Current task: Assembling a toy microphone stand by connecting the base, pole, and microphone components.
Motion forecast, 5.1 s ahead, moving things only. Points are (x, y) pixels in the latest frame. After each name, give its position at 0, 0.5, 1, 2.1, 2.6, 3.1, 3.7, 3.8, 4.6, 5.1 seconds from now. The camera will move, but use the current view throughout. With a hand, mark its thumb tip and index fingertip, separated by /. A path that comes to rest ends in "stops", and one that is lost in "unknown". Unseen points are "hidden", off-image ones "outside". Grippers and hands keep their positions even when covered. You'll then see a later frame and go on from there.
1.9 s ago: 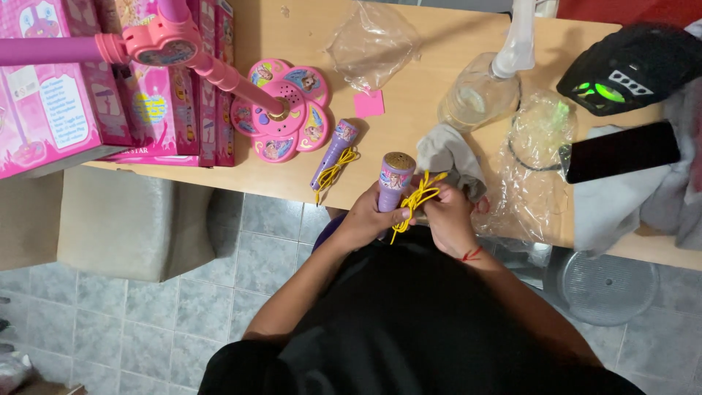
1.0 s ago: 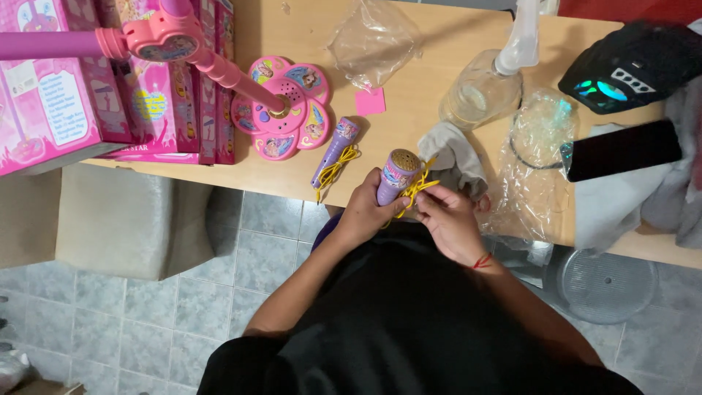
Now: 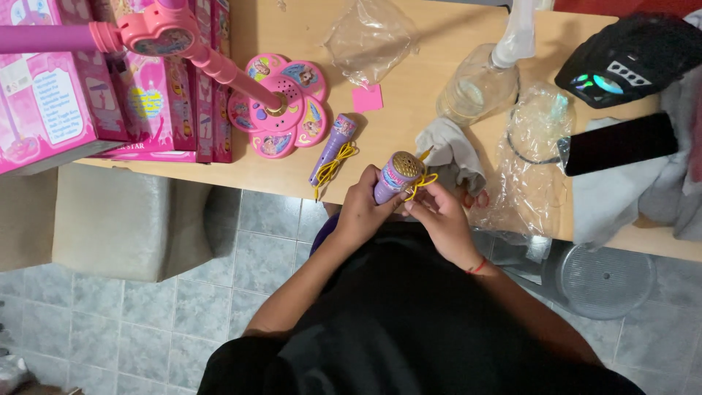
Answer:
purple toy microphone: (396, 178) (391, 179) (392, 177) (331, 141) (324, 137) (303, 142) (283, 138) (282, 138) (289, 141) (301, 144)
yellow cord: (421, 182) (421, 180) (416, 179) (341, 162) (331, 151) (310, 154) (290, 144) (286, 143) (272, 151) (285, 159)
left hand: (405, 197)/(384, 184) (401, 198)/(381, 184) (399, 201)/(386, 181) (337, 166)/(333, 156) (318, 158)/(316, 143) (292, 159)/(287, 152) (279, 159)/(277, 145) (277, 161)/(277, 145) (275, 163)/(275, 140) (285, 167)/(289, 145)
right hand: (403, 201)/(405, 186) (408, 189)/(403, 185) (401, 193)/(401, 182) (339, 184)/(343, 169) (328, 161)/(333, 156) (309, 157)/(315, 154) (278, 161)/(287, 148) (275, 160)/(285, 145) (264, 142)/(267, 134) (290, 152)/(295, 145)

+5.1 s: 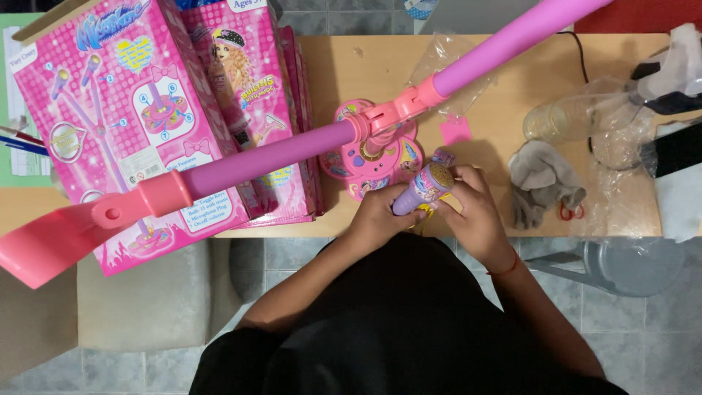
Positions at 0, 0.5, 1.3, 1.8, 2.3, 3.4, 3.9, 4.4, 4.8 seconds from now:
purple toy microphone: (422, 189) (416, 186) (412, 194) (431, 199) (478, 199) (533, 203) (521, 182) stops
yellow cord: (426, 208) (423, 207) (422, 219) (426, 232) (471, 229) (533, 230) (524, 220) (522, 224) (519, 226)
left hand: (424, 216)/(421, 193) (423, 215)/(419, 196) (426, 226)/(426, 208) (440, 228)/(438, 213) (472, 229)/(470, 213) (540, 220)/(493, 187) (518, 230)/(517, 205) (522, 222)/(515, 210) (513, 218)/(509, 212)
right hand: (434, 201)/(439, 194) (431, 198)/(433, 193) (436, 221)/(431, 216) (439, 232)/(443, 228) (487, 221)/(489, 221) (533, 222)/(532, 219) (515, 210)/(516, 205) (513, 214)/(513, 210) (518, 217)/(518, 215)

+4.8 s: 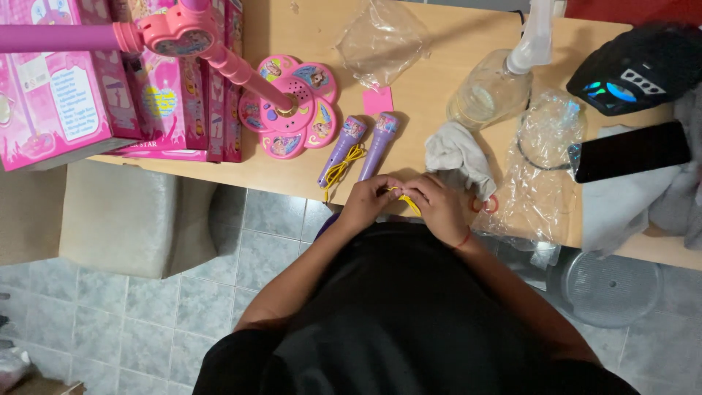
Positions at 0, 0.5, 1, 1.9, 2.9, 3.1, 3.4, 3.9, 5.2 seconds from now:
purple toy microphone: (380, 144) (380, 144) (380, 144) (380, 144) (380, 144) (380, 144) (380, 144) (380, 144) (364, 148)
yellow cord: (407, 201) (408, 213) (412, 209) (399, 204) (415, 208) (410, 207) (410, 207) (405, 207) (378, 165)
left hand: (406, 193)/(406, 187) (409, 208)/(407, 197) (412, 203)/(410, 196) (405, 195)/(409, 192) (410, 200)/(414, 196) (408, 204)/(397, 172) (413, 206)/(410, 194) (409, 204)/(408, 197) (376, 184)/(365, 160)
right hand: (403, 189)/(403, 187) (406, 198)/(403, 195) (404, 190)/(401, 185) (400, 201)/(404, 202) (411, 194)/(408, 191) (405, 195)/(404, 189) (411, 192)/(413, 184) (410, 194)/(409, 192) (380, 187)/(380, 172)

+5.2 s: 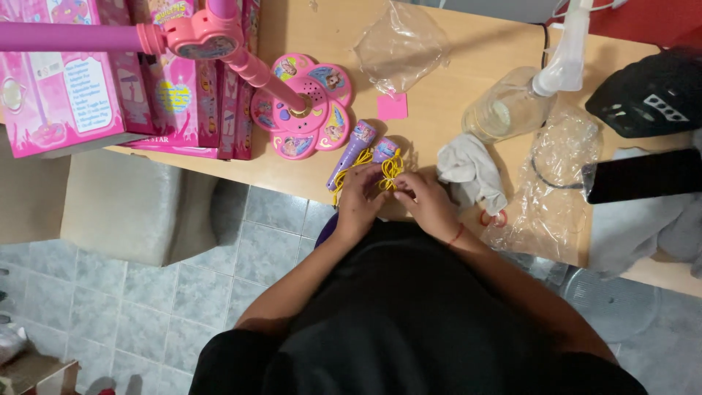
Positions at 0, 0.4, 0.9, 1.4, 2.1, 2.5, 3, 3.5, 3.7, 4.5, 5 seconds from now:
purple toy microphone: (381, 157) (381, 158) (371, 170) (268, 217) (112, 271) (10, 236) outside outside outside (24, 120) (23, 110)
yellow cord: (392, 172) (387, 168) (382, 188) (278, 238) (143, 272) (48, 243) (24, 179) outside outside (47, 140) (46, 131)
left hand: (389, 191)/(379, 166) (394, 194)/(367, 162) (390, 199)/(373, 173) (286, 246)/(285, 202) (123, 280)/(120, 254) (7, 247)/(35, 221) (13, 195)/(4, 173) outside outside (45, 148)/(49, 129) (40, 136)/(49, 115)
right hand: (392, 194)/(393, 179) (386, 187)/(392, 177) (392, 209)/(390, 200) (277, 239)/(266, 217) (148, 274)/(148, 252) (59, 255)/(66, 245) (27, 183)/(33, 177) outside outside (84, 106)/(91, 105) (67, 124)/(70, 132)

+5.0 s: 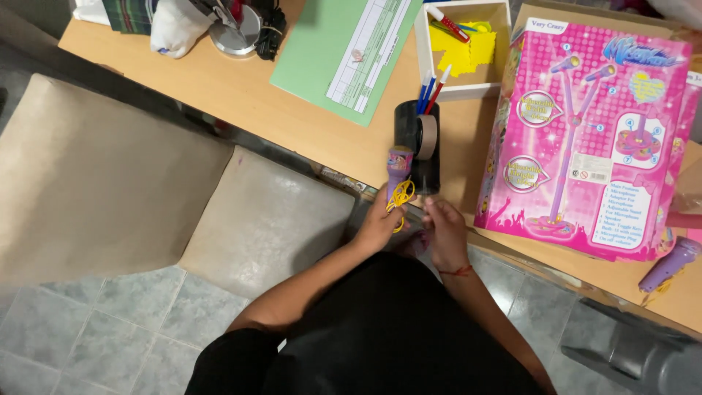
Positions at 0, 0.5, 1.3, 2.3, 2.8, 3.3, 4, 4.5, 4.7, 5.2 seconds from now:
purple toy microphone: (397, 177) (395, 175) (406, 195) (519, 355) (556, 381) (563, 380) outside outside outside outside
yellow cord: (401, 199) (397, 199) (398, 223) outside outside outside outside outside outside outside
left hand: (405, 206)/(399, 181) (402, 205)/(397, 182) (401, 234)/(405, 210) outside/(509, 371) outside/(541, 386) (541, 394)/(549, 381) outside outside outside outside
right hand: (429, 196)/(428, 205) (419, 193)/(417, 193) (421, 196)/(418, 194) outside outside outside outside/(582, 392) outside outside (686, 391)/(694, 375)

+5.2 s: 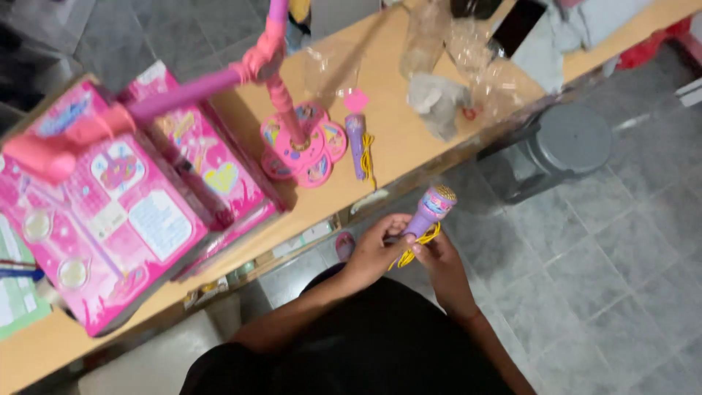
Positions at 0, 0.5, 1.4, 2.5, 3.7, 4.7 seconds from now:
purple toy microphone: (428, 214) (383, 146) (472, 86) (408, 108) (408, 108) hidden
purple toy microphone with bundled cord: (358, 145) (357, 136) (455, 98) (394, 130) stops
yellow cord: (418, 245) (390, 167) (491, 94) (432, 120) (432, 120) hidden
left hand: (412, 233)/(411, 214) (379, 168)/(362, 139) (461, 94)/(438, 83) (281, 63)/(285, 75) (286, 84)/(271, 70) (297, 88)/(277, 72)
right hand: (414, 242)/(417, 219) (386, 164)/(389, 158) (466, 106)/(459, 89) outside outside outside

